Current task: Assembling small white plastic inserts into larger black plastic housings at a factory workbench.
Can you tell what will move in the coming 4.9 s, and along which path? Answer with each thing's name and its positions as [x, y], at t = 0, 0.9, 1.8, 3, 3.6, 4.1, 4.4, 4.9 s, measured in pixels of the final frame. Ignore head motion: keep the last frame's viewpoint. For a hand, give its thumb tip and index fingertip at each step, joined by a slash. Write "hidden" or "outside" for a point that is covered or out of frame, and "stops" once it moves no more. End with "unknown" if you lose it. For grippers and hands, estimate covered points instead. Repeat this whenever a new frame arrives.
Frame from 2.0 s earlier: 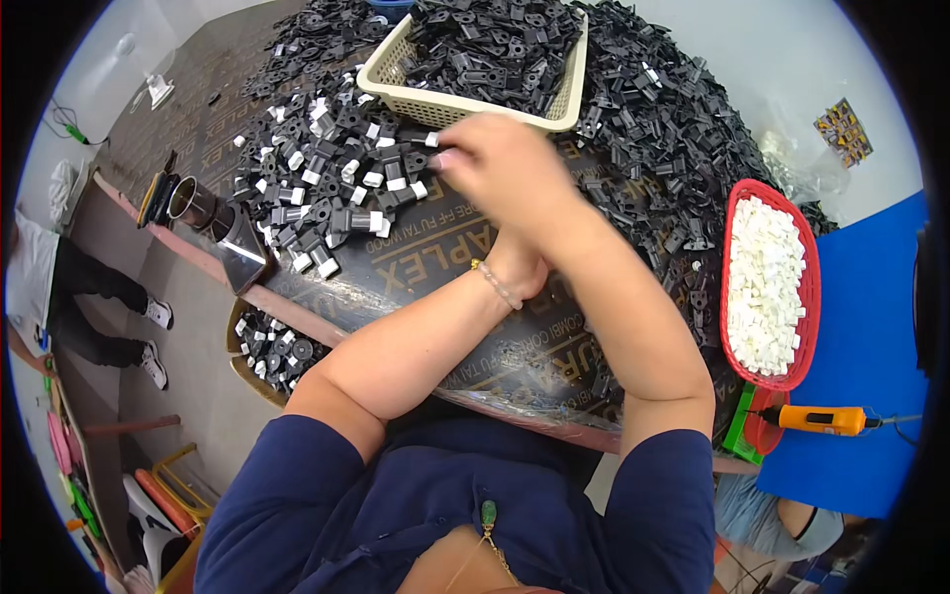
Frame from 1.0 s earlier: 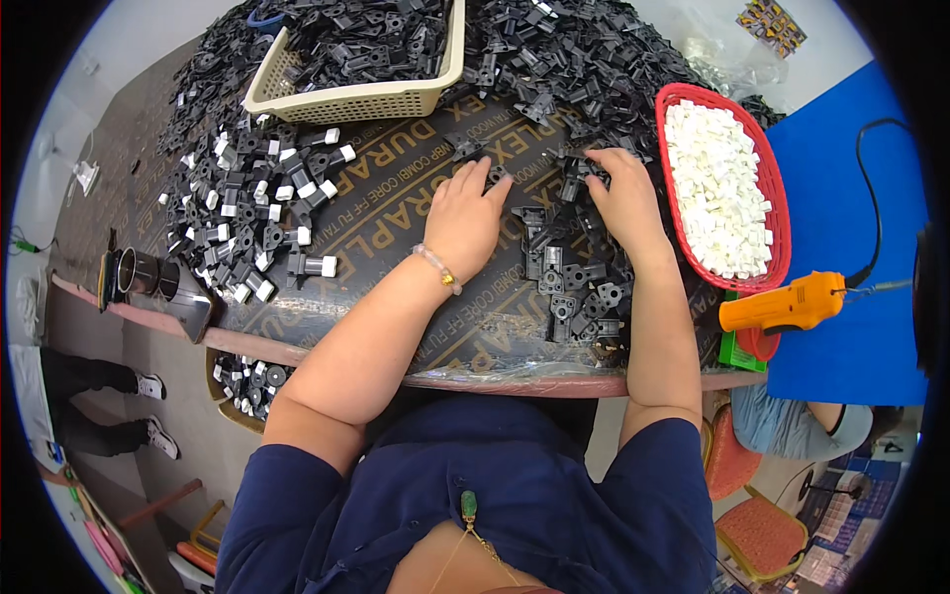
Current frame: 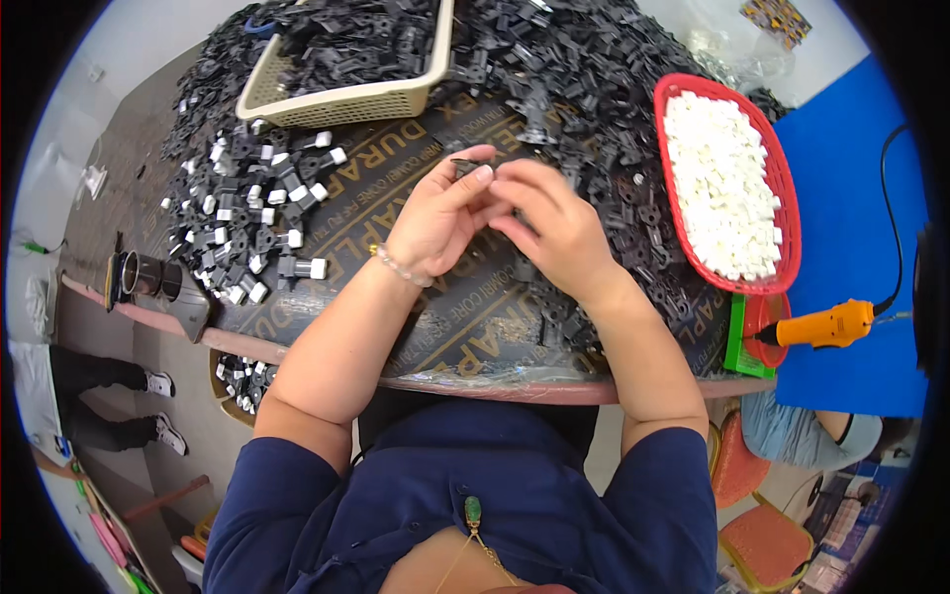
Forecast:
black plastic housing half: [469, 169] [414, 145] [531, 191] [533, 183] [546, 211] [526, 169] [506, 166] [504, 189]
left hand: [484, 171]/[492, 155] [409, 133]/[409, 133] [526, 199]/[528, 167] [529, 202]/[550, 174] [537, 227]/[535, 209] [516, 196]/[517, 185] [512, 193]/[503, 156] [496, 173]/[499, 159]
right hand: [504, 223]/[502, 190] [421, 105]/[413, 68] [545, 225]/[551, 180] [533, 227]/[546, 169] [559, 205]/[558, 195] [721, 191]/[731, 173] [703, 210]/[708, 199] [700, 216]/[709, 212]

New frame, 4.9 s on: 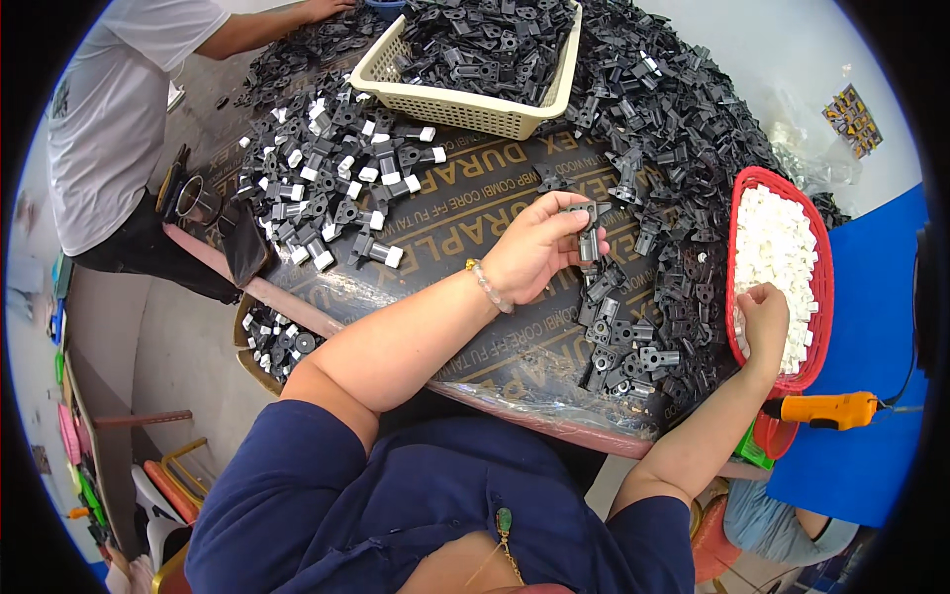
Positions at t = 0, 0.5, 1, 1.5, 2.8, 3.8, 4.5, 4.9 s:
black plastic housing half: [588, 233] [598, 238] [594, 233] [592, 233] [585, 220] [572, 187] [564, 209] [552, 211]
left hand: [585, 217]/[588, 203] [592, 236]/[592, 214] [589, 230]/[588, 209] [587, 228]/[589, 212] [581, 220]/[579, 204] [559, 177]/[562, 166] [559, 206]/[563, 186] [554, 200]/[558, 188]
right hand: [744, 299]/[752, 297] [768, 286]/[773, 275] [752, 284]/[760, 283] [760, 288]/[766, 283] [753, 292]/[760, 285] [753, 260]/[757, 254] [693, 254]/[715, 228] [746, 299]/[759, 296]

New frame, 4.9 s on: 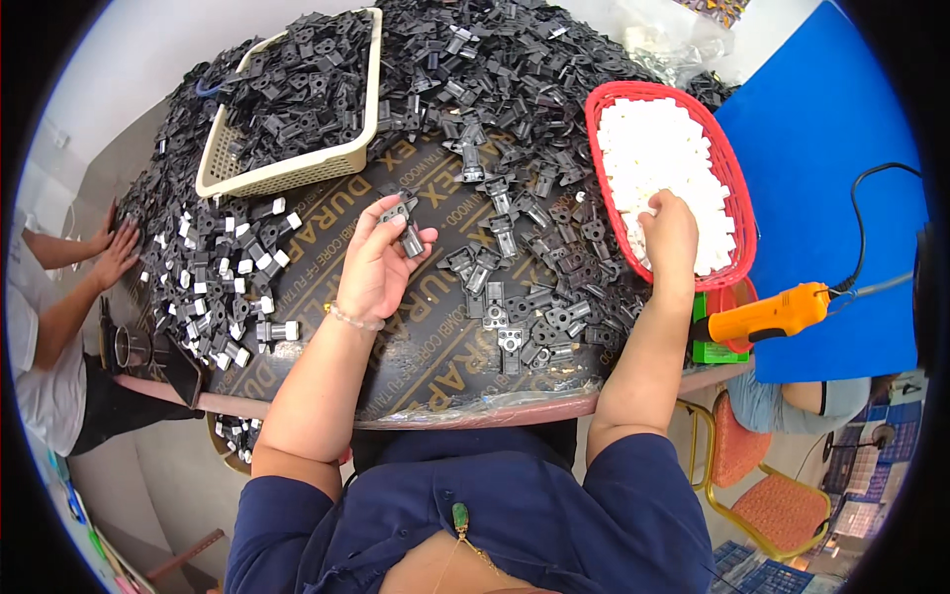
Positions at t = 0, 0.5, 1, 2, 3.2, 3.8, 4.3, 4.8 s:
black plastic housing half: [404, 227] [406, 214] [415, 216] [430, 223] [419, 228] [443, 239] [450, 243] [394, 253]
small white plastic insert: hidden hidden hidden hidden hidden [482, 242] [486, 251] [404, 292]
left hand: [399, 217]/[402, 203] [404, 221]/[402, 193] [406, 221]/[409, 208] [424, 230]/[424, 202] [421, 240]/[416, 200] [437, 242]/[437, 214] [441, 249]/[433, 203] [394, 220]/[420, 205]
right hand: [646, 214]/[658, 206] [628, 189]/[637, 173] [479, 271]/[471, 218] [511, 252]/[511, 232] [645, 216]/[653, 208] [483, 247]/[474, 228] [480, 269]/[471, 232] [380, 319]/[359, 233]

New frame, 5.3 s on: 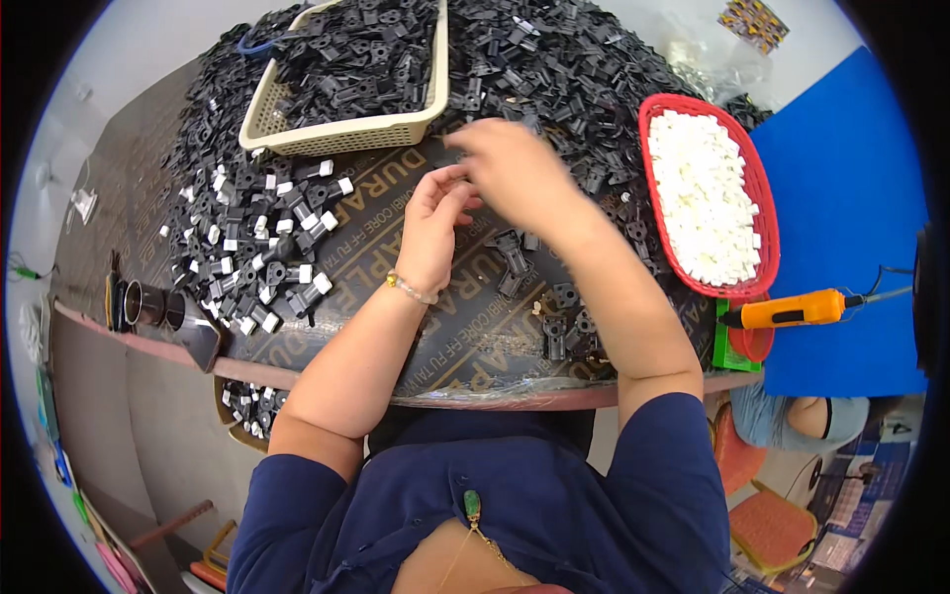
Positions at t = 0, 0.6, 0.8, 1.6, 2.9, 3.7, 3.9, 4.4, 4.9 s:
black plastic housing half: hidden hidden [558, 197] [486, 210] [517, 222] [525, 244] [526, 240] [497, 209] [482, 204]
small white plastic insert: hidden hidden hidden hidden hidden hidden hidden [675, 186] [516, 226]
left hand: [459, 190]/[463, 171] [493, 210]/[499, 195] [496, 209]/[506, 196] [490, 211]/[480, 185] [501, 226]/[509, 210] [517, 255]/[523, 241] [517, 253]/[524, 241] [503, 229]/[497, 189] [503, 224]/[479, 181]
right hand: [475, 168]/[460, 143] [597, 202]/[591, 194] [587, 201]/[581, 190] [548, 214]/[543, 180] [508, 261]/[530, 192] [537, 231]/[535, 227] [568, 214]/[568, 211] [672, 193]/[682, 185] [518, 227]/[515, 222]

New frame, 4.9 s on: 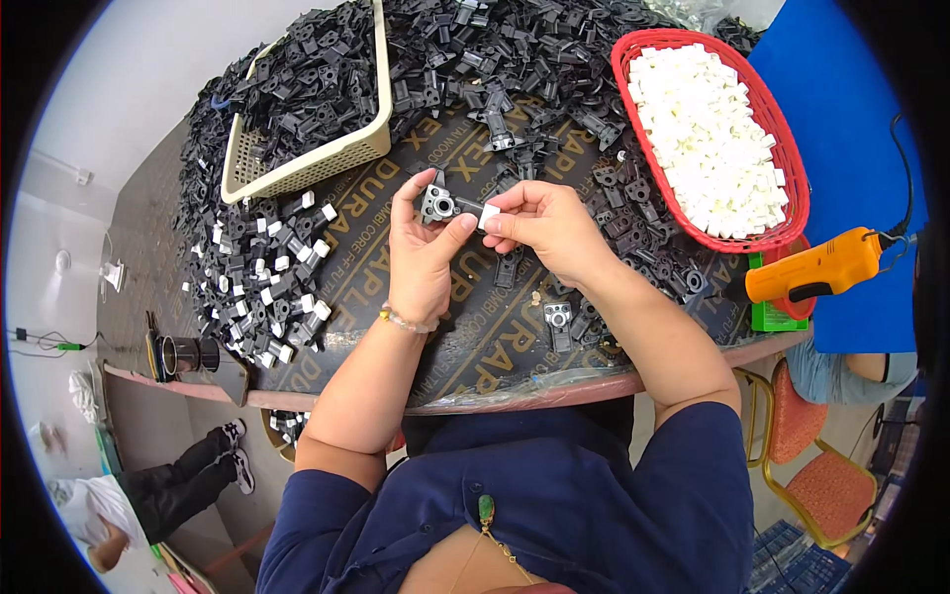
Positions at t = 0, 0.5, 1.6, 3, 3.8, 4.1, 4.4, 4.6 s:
black plastic housing half: [447, 203] [482, 186] hidden hidden hidden hidden hidden hidden
black housing half with metal plate: hidden hidden hidden [501, 213] [498, 209] [493, 220] [484, 215] [475, 208]
left hand: [472, 218]/[440, 179] [428, 194]/[466, 176] [483, 232]/[468, 174] [459, 212]/[463, 194] [489, 231]/[501, 210] [485, 240]/[484, 223] [488, 239]/[487, 224] [479, 231]/[476, 211]
right hand: [489, 219]/[487, 213] [473, 250]/[462, 164] [488, 194]/[476, 186] [505, 227]/[495, 186] [499, 215]/[497, 182] [500, 217]/[507, 208] [543, 175]/[549, 170] [678, 127]/[688, 126]

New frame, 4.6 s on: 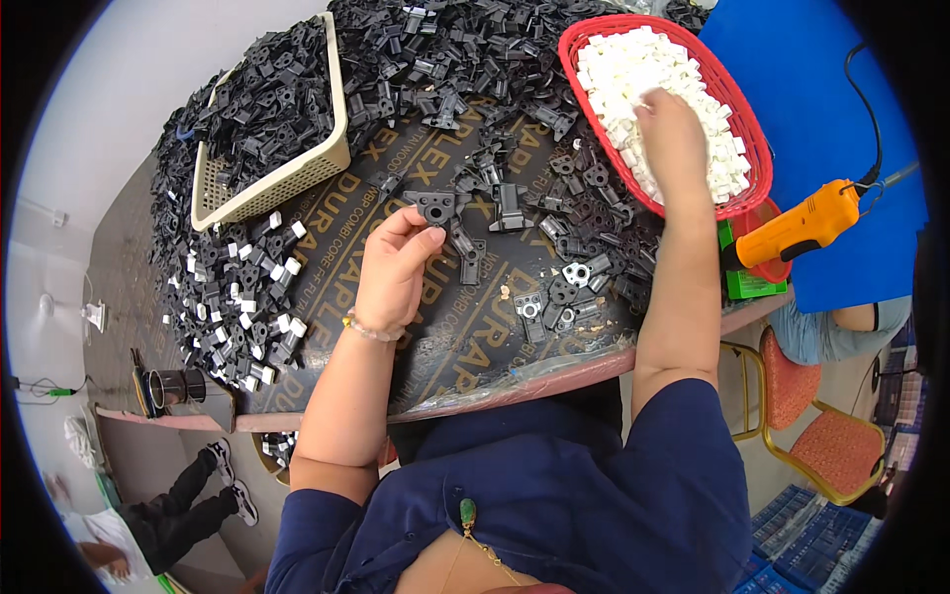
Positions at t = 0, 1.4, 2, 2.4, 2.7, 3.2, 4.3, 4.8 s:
black plastic housing half: [432, 211] [411, 210] hidden hidden hidden hidden hidden hidden
black housing half with metal plate: [433, 211] [412, 210] hidden hidden hidden hidden hidden hidden
black plastic housing half: hidden hidden hidden hidden [421, 162] [416, 212] [406, 202] [418, 204]
black plastic housing half: hidden hidden hidden hidden [508, 224] [532, 220] [444, 198] [428, 205]
left hand: [440, 232]/[435, 213] [420, 227]/[406, 171] [376, 208]/[396, 189] [370, 207]/[380, 189] [427, 209]/[396, 170] [403, 205]/[412, 181] [391, 206]/[397, 181] [411, 214]/[404, 185]
right hand: [628, 108]/[638, 106] [435, 253]/[423, 195] [239, 297]/[225, 240] [447, 113]/[439, 93] [444, 173]/[435, 153] [546, 230]/[552, 206] [474, 211]/[460, 186] [439, 232]/[430, 185]

